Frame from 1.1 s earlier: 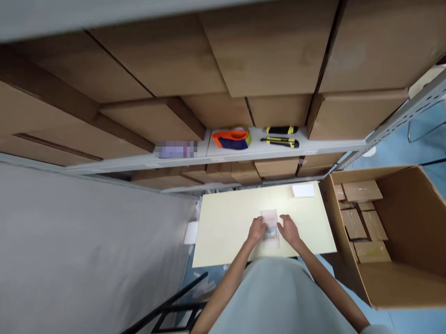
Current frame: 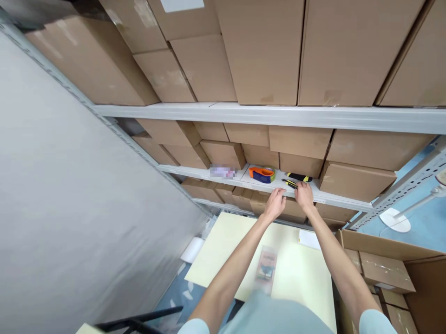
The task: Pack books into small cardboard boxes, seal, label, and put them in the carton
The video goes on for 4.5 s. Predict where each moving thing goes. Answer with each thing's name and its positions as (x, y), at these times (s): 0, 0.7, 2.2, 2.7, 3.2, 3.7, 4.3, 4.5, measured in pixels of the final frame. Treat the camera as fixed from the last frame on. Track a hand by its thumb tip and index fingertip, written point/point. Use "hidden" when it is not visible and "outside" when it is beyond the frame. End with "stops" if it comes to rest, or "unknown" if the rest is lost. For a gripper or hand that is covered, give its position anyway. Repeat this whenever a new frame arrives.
slim black and yellow utility knife: (291, 184) (277, 229) (264, 256) (263, 264) (261, 277) (258, 291) (256, 311) (257, 313)
left hand: (284, 198)/(289, 190) (260, 241)/(264, 240) (262, 247)/(261, 247) (262, 248)/(260, 247) (262, 248)/(260, 247) (263, 247)/(261, 247) (262, 247)/(261, 247) (263, 252)/(262, 250)
right hand: (297, 189)/(295, 186) (278, 235)/(279, 228) (264, 266)/(264, 260) (262, 275)/(263, 269) (260, 291)/(260, 282) (258, 308)/(258, 296) (258, 332)/(257, 315) (260, 330)/(260, 315)

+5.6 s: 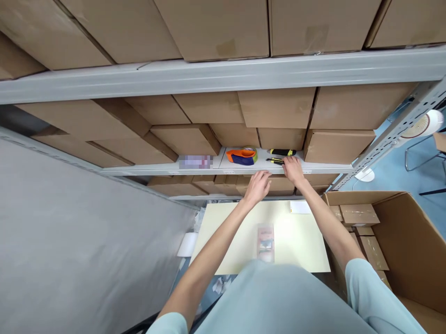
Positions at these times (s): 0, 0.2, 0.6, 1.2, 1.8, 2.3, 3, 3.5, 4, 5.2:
pink book in translucent wrap: (266, 243) (266, 243) (269, 238) (277, 237) (277, 236) (258, 237) (215, 246) (211, 227) (214, 222) (217, 220)
left hand: (269, 182)/(275, 176) (264, 196)/(268, 190) (259, 250)/(260, 245) (272, 244)/(270, 240) (271, 240)/(269, 242) (256, 240)/(255, 240) (209, 247)/(209, 238) (205, 232)/(205, 228) (207, 225)/(206, 221) outside
right hand: (285, 165)/(282, 162) (284, 169)/(282, 163) (278, 242)/(278, 239) (274, 240)/(277, 241) (277, 240)/(277, 238) (263, 235)/(268, 230) (211, 243)/(219, 241) (210, 224)/(217, 228) (216, 217)/(222, 216) outside

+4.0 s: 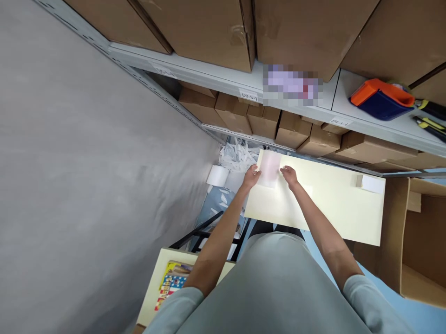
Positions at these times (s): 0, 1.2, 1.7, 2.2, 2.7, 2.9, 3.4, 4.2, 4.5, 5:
small cardboard box: hidden hidden hidden outside hidden outside (283, 275) (340, 200) (341, 204) (344, 225)
left hand: (264, 171)/(260, 166) outside unknown
right hand: (279, 167)/(280, 166) outside outside unknown

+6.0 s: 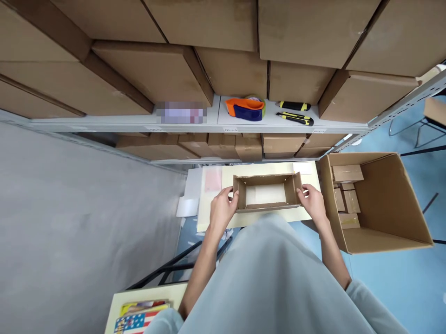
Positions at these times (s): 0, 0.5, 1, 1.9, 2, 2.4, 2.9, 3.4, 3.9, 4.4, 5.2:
left hand: (237, 192)/(236, 190) (234, 202)/(233, 184) (238, 204)/(237, 186) (252, 194)/(239, 184) (250, 191)/(240, 185) (248, 188)/(241, 184) (247, 187)/(241, 184) (248, 186)/(242, 183) (246, 187)/(242, 181) (255, 186)/(256, 186) (249, 189)/(248, 189)
right hand: (297, 188)/(299, 192) (293, 180)/(295, 172) (290, 164)/(291, 166) (293, 181)/(291, 178) (290, 184)/(290, 180) (294, 183)/(289, 183) (291, 186)/(287, 179) (288, 180)/(289, 177) (289, 186)/(291, 176) (293, 184)/(296, 176) (289, 191)/(288, 186)

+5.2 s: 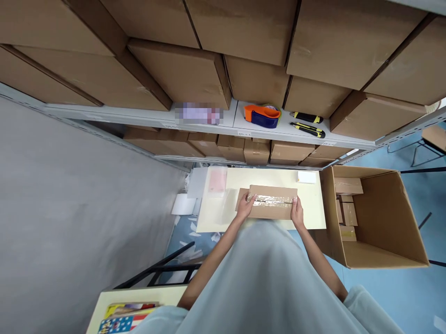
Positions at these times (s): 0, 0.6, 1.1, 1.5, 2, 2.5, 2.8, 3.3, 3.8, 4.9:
orange and blue tape dispenser: (262, 116) (262, 116) (262, 116) (259, 116) (259, 122) (271, 178) (276, 192) (274, 208) (270, 214) (264, 213)
left hand: (255, 194)/(253, 193) (251, 193)/(243, 181) (256, 140)/(253, 125) (258, 124)/(258, 111) (255, 138)/(256, 129) (269, 190)/(270, 183) (274, 206)/(273, 198) (264, 201)/(264, 199) (260, 204)/(260, 205) (238, 206)/(241, 208)
right hand: (295, 199)/(293, 193) (287, 196)/(292, 186) (270, 138)/(271, 125) (263, 125)/(261, 115) (265, 133)/(266, 127) (272, 187)/(274, 185) (274, 199)/(274, 195) (273, 217)/(274, 208) (271, 225)/(275, 217) (265, 222)/(271, 221)

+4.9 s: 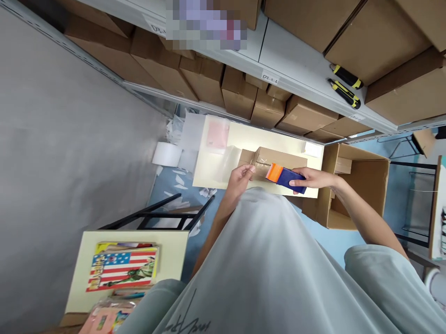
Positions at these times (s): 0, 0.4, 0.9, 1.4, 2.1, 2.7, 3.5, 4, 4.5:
orange and blue tape dispenser: (286, 177) (292, 170) (287, 169) (290, 170) (301, 170) (342, 178) (338, 179) (335, 179) (325, 172)
left hand: (254, 166)/(253, 168) (251, 158)/(248, 161) (253, 161)/(252, 164) (265, 174)/(259, 159) (274, 179)/(267, 154) (276, 182)/(267, 153) (291, 185)/(285, 154) (305, 188)/(304, 161) (302, 189)/(305, 162)
right hand: (291, 186)/(290, 186) (295, 176)/(298, 180) (286, 176)/(293, 178) (287, 177)/(294, 178) (293, 174)/(299, 178) (342, 182)/(336, 186) (335, 183)/(331, 184) (331, 182)/(328, 183) (316, 176)/(316, 176)

